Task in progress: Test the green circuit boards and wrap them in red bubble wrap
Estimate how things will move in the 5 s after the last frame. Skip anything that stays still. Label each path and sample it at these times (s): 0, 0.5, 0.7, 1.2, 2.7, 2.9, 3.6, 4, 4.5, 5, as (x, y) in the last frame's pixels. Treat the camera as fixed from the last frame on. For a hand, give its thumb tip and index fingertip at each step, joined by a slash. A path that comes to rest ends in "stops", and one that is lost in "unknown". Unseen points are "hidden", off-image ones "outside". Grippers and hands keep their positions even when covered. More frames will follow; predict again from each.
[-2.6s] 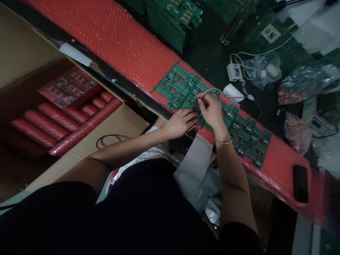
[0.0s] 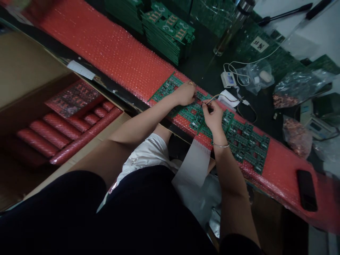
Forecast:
test probe with thin cable: (206, 103) (206, 102) (206, 103) (206, 103) (190, 82) (190, 81) (191, 78) stops
left hand: (193, 99)/(194, 99) (192, 107)/(198, 104) (192, 107)/(197, 103) (192, 106)/(197, 102) (179, 112)/(178, 96) (182, 112)/(182, 99) (198, 147)/(198, 148) (198, 149)/(198, 149) stops
right hand: (204, 104)/(202, 103) (205, 104)/(203, 103) (204, 104)/(203, 103) (204, 104)/(203, 103) (187, 83)/(186, 86) (186, 82)/(186, 85) (185, 82)/(187, 84) stops

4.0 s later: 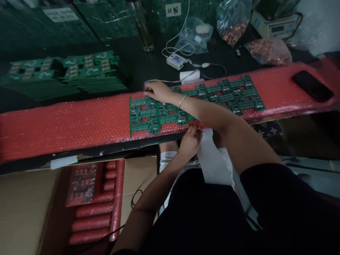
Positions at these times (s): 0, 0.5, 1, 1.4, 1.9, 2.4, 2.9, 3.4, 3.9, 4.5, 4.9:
test probe with thin cable: (145, 86) (145, 87) (145, 87) (145, 87) (146, 89) (146, 90) (148, 102) (147, 114) (148, 112) stops
left hand: (201, 135)/(201, 135) (201, 136)/(202, 136) (202, 136)/(202, 137) (172, 121)/(175, 122) (146, 105)/(148, 108) unknown
right hand: (144, 92)/(147, 92) (145, 93)/(147, 93) (145, 93)/(147, 93) (144, 92)/(146, 93) (143, 92)/(146, 94) (145, 93)/(146, 94) (142, 104)/(149, 106) (145, 119)/(148, 120) (145, 119)/(149, 119) stops

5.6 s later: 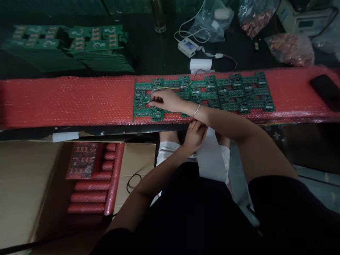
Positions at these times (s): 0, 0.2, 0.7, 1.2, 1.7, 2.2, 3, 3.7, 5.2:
test probe with thin cable: (151, 96) (151, 94) (152, 94) (152, 93) (139, 95) (138, 94) (135, 92) (134, 86) (155, 84)
left hand: (206, 129)/(207, 130) (196, 129)/(197, 130) (148, 117)/(153, 119) (153, 119)/(155, 116) (156, 123)/(157, 119) (159, 123)/(158, 118) (208, 130)/(208, 129) (200, 128)/(202, 129) (141, 99)/(142, 98)
right hand: (148, 103)/(152, 104) (147, 100)/(152, 102) (144, 98)/(153, 101) (145, 97)/(154, 100) (139, 101)/(136, 103) (139, 102)/(136, 105) (139, 100)/(142, 99) (140, 93)/(142, 94) (153, 91)/(157, 92)

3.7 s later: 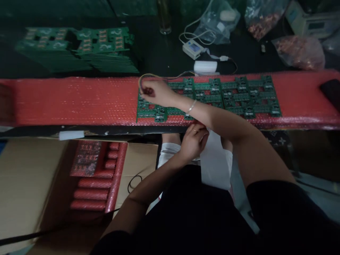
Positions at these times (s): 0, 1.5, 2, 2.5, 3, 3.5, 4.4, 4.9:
green circuit board: (263, 96) (263, 96) (263, 96) (263, 96) (263, 96) (263, 96) (313, 93) (322, 92)
test probe with thin cable: (140, 87) (161, 85) (171, 54) stops
black smartphone: (331, 94) (331, 94) (331, 94) outside outside outside stops
long red bubble wrap sheet: (129, 101) (129, 101) (129, 101) (165, 99) (185, 102) (185, 103) (190, 103) (192, 103)
left hand: (204, 131)/(206, 132) (147, 100)/(147, 99) (174, 95)/(169, 85) (301, 103)/(293, 103) (315, 89)/(312, 92) (322, 85)/(322, 85) (325, 109)/(313, 89) (315, 89)/(303, 82)
right hand: (146, 95)/(148, 95) (159, 93)/(162, 94) (183, 58)/(188, 54) (330, 94)/outside outside unknown

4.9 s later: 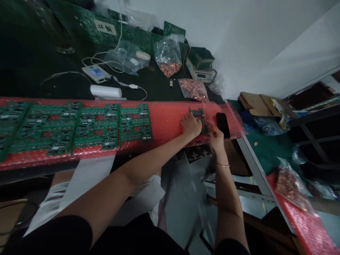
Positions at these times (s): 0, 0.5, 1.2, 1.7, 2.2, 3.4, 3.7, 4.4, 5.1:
green circuit board: (136, 123) (136, 123) (137, 124) (153, 122) (183, 125) (177, 124) (176, 122) (172, 120) hidden
green circuit board: (97, 127) (97, 127) (97, 127) (97, 127) (97, 127) (97, 127) (100, 130) (149, 128) (145, 129)
long red bubble wrap sheet: (77, 138) (78, 137) (27, 141) (22, 139) (27, 138) (32, 140) (25, 143) (29, 136) (36, 137)
left hand: (197, 119)/(193, 113) (195, 125)/(195, 121) (161, 126)/(164, 122) (152, 124)/(153, 117) (182, 126)/(183, 123) (167, 133)/(170, 126) (105, 134)/(113, 126) (153, 130)/(154, 125) (131, 132)/(136, 129)
right hand: (208, 127)/(205, 122) (196, 136)/(193, 129) (206, 130)/(207, 123) (205, 129)/(207, 122) (205, 127)/(206, 118) (182, 130)/(184, 116) (180, 129)/(182, 114) (178, 127)/(178, 113) (146, 130)/(153, 120)

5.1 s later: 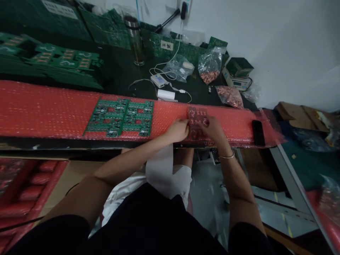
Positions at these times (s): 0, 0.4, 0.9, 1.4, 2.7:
green circuit board: (198, 123) (199, 121) (197, 119) (193, 117) hidden
green circuit board: (138, 118) (138, 118) (140, 119) (174, 123) (172, 119)
long red bubble wrap sheet: (117, 120) (114, 122) (103, 121) (111, 120) (79, 116)
left hand: (186, 124)/(187, 123) (182, 127)/(186, 121) (141, 121)/(145, 115) (174, 124)/(176, 120) unknown
right hand: (195, 125)/(199, 118) (200, 126)/(203, 113) (198, 124)/(200, 110) (195, 121)/(195, 108) (173, 121)/(175, 108)

